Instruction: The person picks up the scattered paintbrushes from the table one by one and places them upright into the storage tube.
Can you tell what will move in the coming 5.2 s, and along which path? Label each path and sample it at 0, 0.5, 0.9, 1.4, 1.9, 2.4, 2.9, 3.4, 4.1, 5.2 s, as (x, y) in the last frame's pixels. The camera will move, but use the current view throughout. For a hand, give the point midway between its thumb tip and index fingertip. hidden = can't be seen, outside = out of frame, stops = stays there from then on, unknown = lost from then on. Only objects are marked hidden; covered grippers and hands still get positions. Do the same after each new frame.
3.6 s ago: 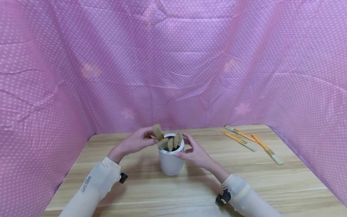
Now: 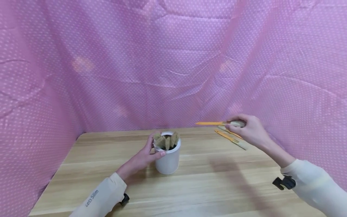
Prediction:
orange-handled paintbrush: (219, 124) (198, 121) (181, 119) (168, 126) (169, 138) hidden hidden hidden hidden hidden
orange-handled paintbrush: (231, 133) (231, 133) (231, 133) (231, 133) (231, 133) (231, 133) (231, 133) (226, 131) (226, 132) (192, 119)
right hand: (223, 125) (201, 116) (184, 116) (170, 128) (168, 131) (193, 124) (224, 126) (227, 130) (225, 135) (189, 119)

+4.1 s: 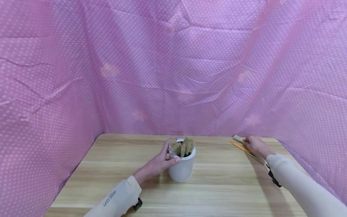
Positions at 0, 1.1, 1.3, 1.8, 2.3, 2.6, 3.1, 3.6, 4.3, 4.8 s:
orange-handled paintbrush: (242, 141) (204, 122) (197, 117) (184, 110) (181, 125) (179, 129) (178, 134) hidden hidden hidden
orange-handled paintbrush: (247, 151) (247, 151) (247, 151) (247, 151) (247, 151) (247, 151) (247, 151) (247, 151) (247, 151) (240, 146)
right hand: (241, 144) (204, 125) (198, 118) (190, 109) (182, 130) (181, 135) (181, 134) (205, 130) (235, 142) (239, 151)

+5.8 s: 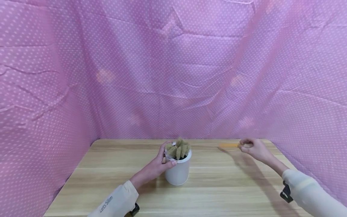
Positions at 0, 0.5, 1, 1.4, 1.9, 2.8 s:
orange-handled paintbrush: (236, 145) (229, 137) (218, 124) (197, 115) (183, 119) (174, 136)
right hand: (237, 145) (229, 136) (219, 122) (199, 111) (183, 115) (174, 136)

